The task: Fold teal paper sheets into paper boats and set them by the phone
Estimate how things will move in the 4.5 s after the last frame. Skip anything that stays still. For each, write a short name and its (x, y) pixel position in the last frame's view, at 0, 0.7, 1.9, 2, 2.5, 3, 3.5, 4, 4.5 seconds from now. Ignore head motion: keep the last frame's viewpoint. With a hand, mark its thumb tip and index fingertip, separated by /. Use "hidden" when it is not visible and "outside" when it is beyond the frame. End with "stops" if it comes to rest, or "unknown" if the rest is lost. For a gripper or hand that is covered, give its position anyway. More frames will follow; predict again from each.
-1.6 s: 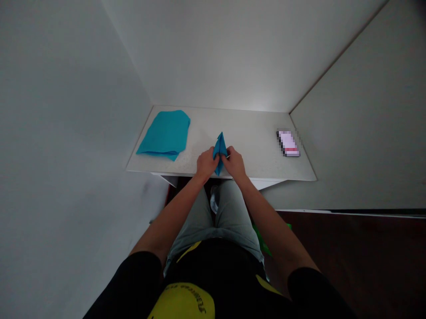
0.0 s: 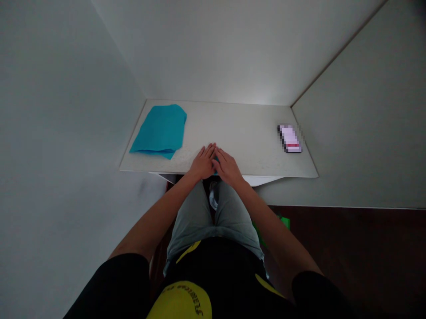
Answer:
teal folded paper boat: (216, 161) (214, 162) (217, 166) (218, 166) (218, 166) (219, 166) (220, 171) (218, 160) (218, 166)
left hand: (215, 164)/(218, 149) (206, 167)/(209, 160) (207, 168)/(209, 164) (207, 166)/(208, 165) (208, 160)/(211, 153) (216, 175)/(219, 160) (209, 174)/(216, 167) (208, 158)/(209, 156) (210, 170)/(213, 162)
right hand: (212, 162)/(212, 149) (217, 176)/(217, 158) (228, 171)/(225, 168) (229, 169)/(226, 168) (230, 164)/(224, 157) (217, 181)/(224, 159) (229, 175)/(224, 166) (230, 156)/(228, 155) (225, 166)/(221, 159)

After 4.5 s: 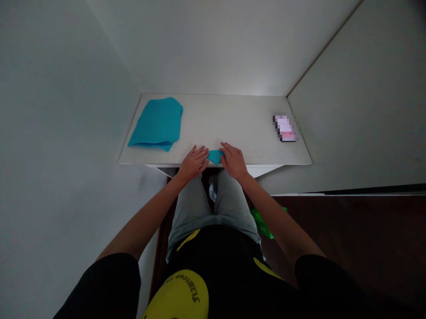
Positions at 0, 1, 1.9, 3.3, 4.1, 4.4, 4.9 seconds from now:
teal folded paper boat: (215, 157) (207, 145) (221, 152) (216, 152) (218, 142) (221, 143) (220, 147)
left hand: (207, 161)/(211, 154) (208, 145)/(206, 143) (223, 161)/(220, 146) (217, 148)/(214, 150) (198, 138)/(200, 144) (215, 145)/(210, 144) (220, 153)/(215, 144)
right hand: (222, 156)/(218, 151) (234, 148)/(229, 144) (219, 152)/(220, 147) (217, 149)/(219, 150) (237, 138)/(235, 143) (240, 140)/(238, 144) (237, 145)/(237, 149)

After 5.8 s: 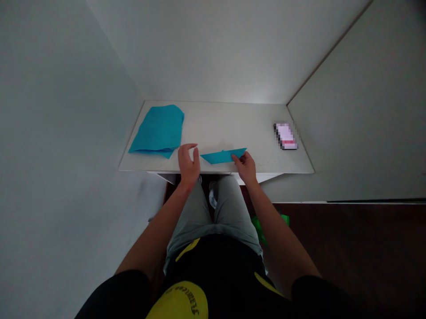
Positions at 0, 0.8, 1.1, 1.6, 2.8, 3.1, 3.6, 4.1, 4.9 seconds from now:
teal folded paper boat: (224, 157) (221, 157) (222, 155) (221, 158) (232, 180) (233, 179) (241, 177) (230, 168) (265, 124)
left hand: (198, 147)/(197, 145) (216, 175)/(213, 157) (216, 172)/(210, 155) (211, 164)/(207, 154) (228, 176)/(232, 172) (231, 181)/(231, 167) (231, 180)/(229, 174) (213, 162)/(213, 163) (170, 163)/(171, 164)
right hand: (233, 154)/(237, 157) (222, 167)/(226, 152) (229, 166)/(234, 151) (227, 166)/(233, 151) (237, 176)/(229, 174) (239, 176)/(237, 175) (236, 181)/(241, 180) (239, 191)/(244, 170) (269, 131)/(268, 137)

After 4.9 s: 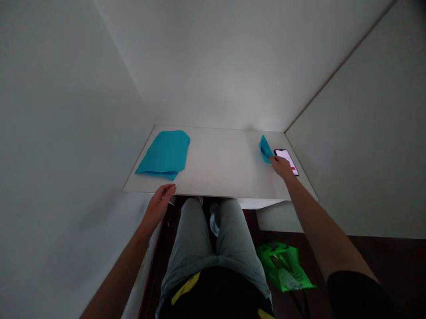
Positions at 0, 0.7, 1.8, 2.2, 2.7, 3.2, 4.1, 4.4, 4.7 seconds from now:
teal paper sheet: (165, 152) (163, 151) (217, 166) (217, 166) (218, 173) (217, 172) (219, 171) (219, 175) (218, 184)
left hand: (174, 188)/(174, 187) (173, 160)/(174, 161) (213, 180)/(211, 167) (215, 181)/(210, 167) (214, 175)/(211, 167) (217, 170)/(213, 158) (215, 167)/(212, 155) (208, 175)/(211, 168) (198, 211)/(205, 180)
right hand: (269, 156)/(269, 162) (249, 185)/(251, 179) (227, 174)/(227, 165) (225, 186)/(224, 174) (221, 172)/(217, 169) (216, 162)/(220, 153) (229, 192)/(230, 173) (232, 210)/(231, 176) (236, 201)/(229, 182)

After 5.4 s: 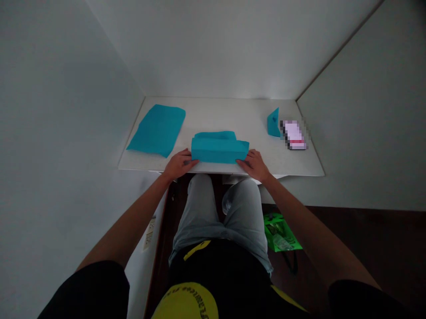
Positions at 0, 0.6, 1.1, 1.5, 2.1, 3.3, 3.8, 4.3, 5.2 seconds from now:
teal paper sheet: (218, 149) (218, 147) (218, 151) (218, 158) (226, 146) (227, 157) (222, 155) stops
left hand: (198, 161)/(197, 164) (201, 162)/(196, 158) (203, 168)/(201, 159) (198, 167)/(205, 159) (201, 147)/(194, 151) (224, 159)/(222, 145) (217, 155)/(217, 141) (220, 153)/(221, 141) (222, 155)/(222, 141)
right hand: (237, 161)/(238, 164) (239, 151)/(242, 156) (234, 164)/(236, 162) (236, 171)/(232, 160) (250, 147)/(246, 143) (245, 140)/(236, 136) (225, 158)/(226, 143) (231, 156)/(244, 133) (225, 162)/(224, 148)

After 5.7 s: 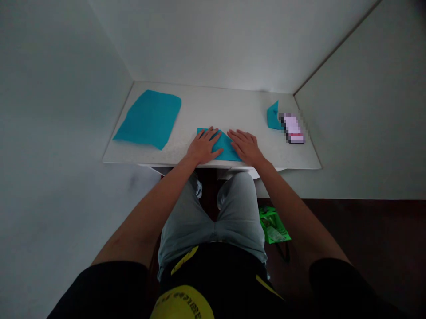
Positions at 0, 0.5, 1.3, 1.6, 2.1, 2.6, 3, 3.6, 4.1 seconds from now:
teal paper sheet: (222, 146) (216, 148) (221, 149) (222, 150) (221, 151) (222, 155) (223, 156) (224, 151) (215, 150)
left hand: (221, 149)/(221, 134) (207, 135)/(201, 128) (220, 160)/(222, 145) (220, 161)/(223, 146) (220, 167)/(221, 150) (211, 155)/(218, 148) (216, 174)/(219, 156) (204, 145)/(198, 150) (232, 169)/(232, 158)
right hand: (232, 145)/(226, 135) (228, 149)/(220, 141) (227, 149)/(222, 142) (228, 147)/(220, 140) (225, 166)/(225, 152) (231, 150)/(234, 141) (226, 171)/(227, 152) (243, 148)/(244, 153) (236, 153)/(237, 138)

